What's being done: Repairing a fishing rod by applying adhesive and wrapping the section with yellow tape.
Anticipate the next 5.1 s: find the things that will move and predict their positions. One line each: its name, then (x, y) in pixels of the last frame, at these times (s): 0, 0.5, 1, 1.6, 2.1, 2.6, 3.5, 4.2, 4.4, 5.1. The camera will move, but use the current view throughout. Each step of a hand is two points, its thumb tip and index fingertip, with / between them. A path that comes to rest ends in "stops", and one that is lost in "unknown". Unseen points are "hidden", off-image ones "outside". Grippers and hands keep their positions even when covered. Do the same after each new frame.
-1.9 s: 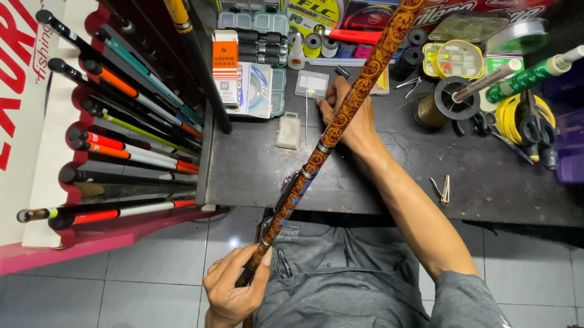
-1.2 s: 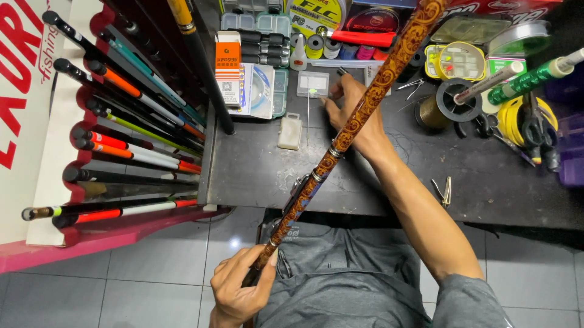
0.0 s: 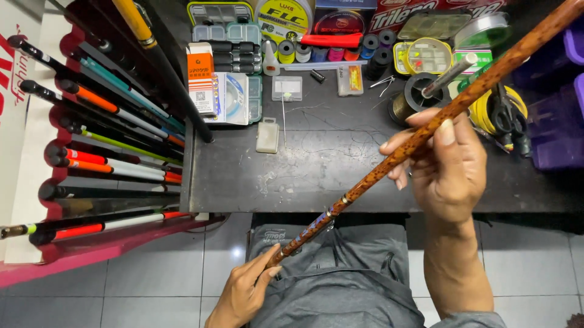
orange-brown patterned fishing rod: (367, 183) (377, 175) (352, 187) (357, 185) (373, 186) (375, 182) (349, 191) (311, 177) (369, 179) (406, 276)
left hand: (273, 270)/(276, 244) (275, 254)/(272, 212) (390, 187)/(368, 121) (373, 192)/(373, 155) (379, 199)/(383, 164) (380, 197)/(384, 162) (356, 201)/(351, 154) (320, 188)/(325, 168) (387, 183)/(394, 167) (410, 191)/(431, 185)
right hand: (442, 129)/(412, 124) (330, 217)/(317, 222) (279, 270)/(278, 276) (331, 242)/(336, 250) (413, 167)/(395, 156) (414, 159)/(394, 157) (425, 159)/(404, 155) (358, 216)/(348, 209) (306, 257)/(319, 261) (480, 258)/(448, 262)

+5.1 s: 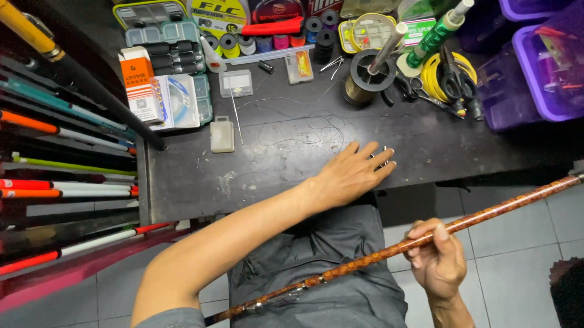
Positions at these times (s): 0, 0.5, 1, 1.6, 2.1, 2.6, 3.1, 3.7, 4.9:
orange-brown patterned fishing rod: (374, 258) (397, 248) (397, 228) (400, 228) (402, 201) (391, 182) (383, 176) (382, 174) (384, 169)
metal nail clipper: (383, 157) (360, 162) (338, 166) (326, 145) (313, 125) stops
left hand: (372, 173)/(392, 164) (358, 138)/(358, 140) (326, 163)/(326, 164) (319, 130)/(326, 121) (263, 212)/(247, 170) (229, 196)/(230, 177) (220, 199)/(223, 178) (221, 198)/(226, 178) (225, 199)/(226, 178)
right hand: (441, 230)/(413, 238) (523, 212)/(495, 220) (527, 194)/(499, 201) (531, 192)/(504, 198) (520, 165)/(496, 170) (497, 152)/(482, 156) (472, 145)/(469, 163) (467, 143)/(470, 159) (460, 87)/(469, 76)

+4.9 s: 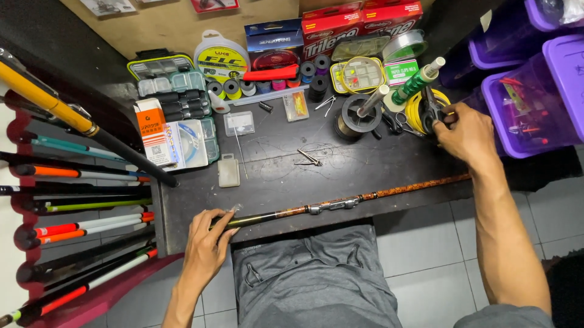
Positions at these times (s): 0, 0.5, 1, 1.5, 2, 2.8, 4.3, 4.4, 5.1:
black-handled scissors: (433, 111) (442, 119) (410, 154) (382, 132) stops
pliers with black-wrapped handles: (447, 139) (447, 139) (447, 139) (447, 139) (432, 112) (443, 126) (475, 143) (474, 143) (480, 145)
left hand: (232, 230)/(232, 211) (231, 232)/(232, 214) (232, 235)/(231, 216) (280, 273)/(279, 269) (291, 251)/(290, 253) (292, 249)/(291, 251) (412, 131)/(422, 132) (416, 130)/(420, 133) (430, 129)/(430, 129)
right hand: (436, 124)/(444, 113) (444, 134)/(452, 120) (410, 165)/(416, 148) (383, 141)/(391, 136) (425, 122)/(442, 111) (444, 136)/(450, 123) (482, 152)/(471, 148) (481, 153)/(471, 148) (486, 156)/(474, 153)

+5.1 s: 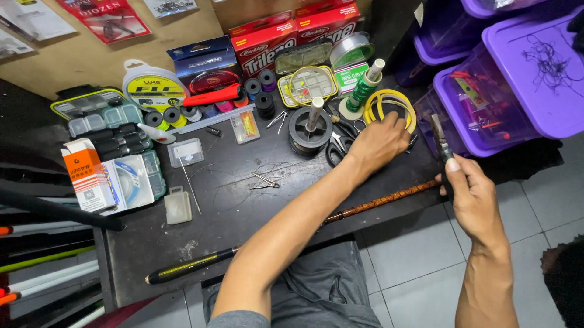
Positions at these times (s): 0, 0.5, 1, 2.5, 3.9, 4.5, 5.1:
orange-brown patterned fishing rod: (351, 211) (351, 211) (351, 211) (351, 211) (341, 211) (345, 209) (362, 244)
pliers with black-wrapped handles: (443, 149) (442, 148) (437, 149) (386, 110) (386, 130) stops
thin yellow tape roll: (390, 112) (396, 111) (391, 114) (311, 232) (391, 241) (461, 271) (505, 320)
left hand: (395, 135)/(396, 135) (374, 133)/(375, 137) (379, 131)/(383, 133) (301, 242)/(305, 238) (310, 246)/(297, 224) (322, 236)/(309, 226) (324, 289)/(314, 269)
right hand: (451, 162)/(440, 158) (447, 159)/(439, 152) (442, 161)/(436, 153) (377, 117)/(401, 108) (444, 250)/(415, 232) (477, 268)/(460, 256) (524, 320)/(493, 313)

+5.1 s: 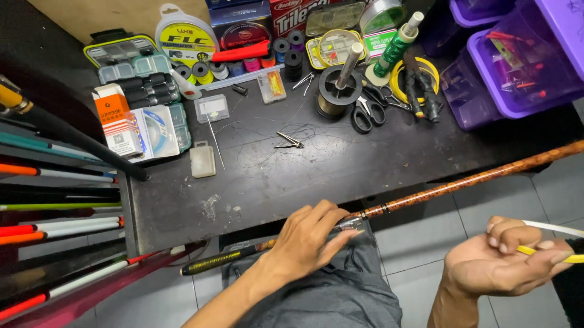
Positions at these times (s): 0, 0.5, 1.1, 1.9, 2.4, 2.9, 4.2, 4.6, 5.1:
orange-brown patterned fishing rod: (383, 209) (341, 176) (320, 169) (314, 168) (317, 170) (317, 169) (313, 170) (307, 167) (304, 168)
thin yellow tape roll: (552, 242) (436, 192) (355, 203) (343, 192) (344, 191) (345, 190) (343, 185) stops
left hand: (355, 232)/(345, 214) (314, 242)/(307, 223) (313, 233)/(290, 208) (308, 223)/(292, 202) (310, 222)/(298, 204) (309, 223)/(300, 204) (301, 225)/(294, 201) (296, 224)/(287, 200) (290, 236)/(279, 201)
right hand: (563, 257)/(526, 257) (445, 233)/(413, 209) (380, 217)/(368, 212) (342, 221)/(339, 215) (338, 219)/(336, 213) (337, 219)/(336, 211) (337, 209)/(334, 202) (338, 211)/(336, 211) (336, 195)/(343, 213)

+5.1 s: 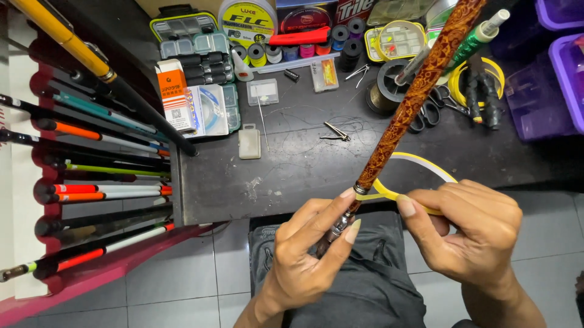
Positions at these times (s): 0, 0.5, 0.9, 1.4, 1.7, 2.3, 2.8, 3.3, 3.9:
orange-brown patterned fishing rod: (376, 164) (375, 165) (361, 143) (372, 140) (373, 142) (376, 148) (373, 146) (382, 149) (386, 156)
thin yellow tape roll: (414, 184) (422, 182) (427, 190) (427, 165) (429, 164) (429, 166) (428, 170) (432, 172) (422, 181)
left hand: (353, 228)/(349, 194) (348, 235)/(338, 184) (345, 215)/(332, 181) (346, 216)/(342, 170) (349, 220)/(337, 169) (363, 217)/(348, 198) (371, 216)/(354, 199) (370, 225)/(372, 195) (363, 235)/(367, 189)
right hand: (405, 195)/(407, 213) (402, 195)/(417, 218) (406, 212)/(425, 237) (409, 179)/(435, 209) (406, 179)/(436, 208) (405, 179)/(433, 209) (403, 183)/(433, 213) (402, 187)/(434, 218) (398, 198)/(428, 224)

